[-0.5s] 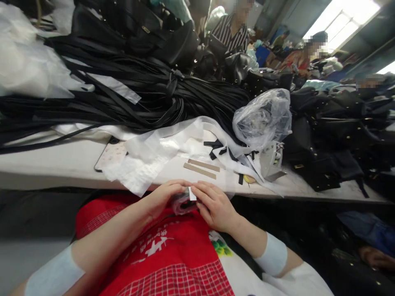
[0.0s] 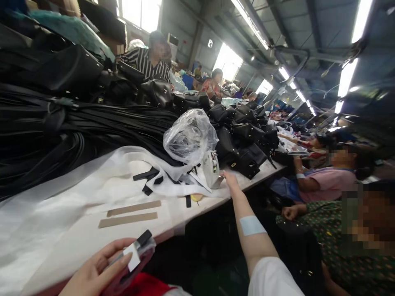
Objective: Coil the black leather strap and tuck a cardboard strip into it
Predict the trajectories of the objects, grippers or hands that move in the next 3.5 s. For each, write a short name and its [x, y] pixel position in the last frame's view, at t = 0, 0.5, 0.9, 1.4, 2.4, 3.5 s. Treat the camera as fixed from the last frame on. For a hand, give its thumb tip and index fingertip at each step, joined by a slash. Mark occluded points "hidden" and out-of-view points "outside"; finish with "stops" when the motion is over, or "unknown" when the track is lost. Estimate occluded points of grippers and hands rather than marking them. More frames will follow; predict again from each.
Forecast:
coiled black leather strap in translucent wrap: [133, 258] [143, 250] [135, 239] [117, 243] [184, 178] hidden
small white-faced cardboard strip: [131, 257] [141, 250] [140, 238] [121, 244] hidden hidden
left hand: [130, 252]/[133, 242] [143, 242]/[141, 232] [142, 234]/[138, 229] [121, 241]/[121, 234] [100, 257]/[101, 232] [8, 284]/[13, 265]
right hand: [223, 168]/[221, 173] [222, 185]/[222, 189] [150, 235]/[152, 238] [122, 249]/[133, 257] [170, 186]/[177, 174] [140, 219]/[138, 212]

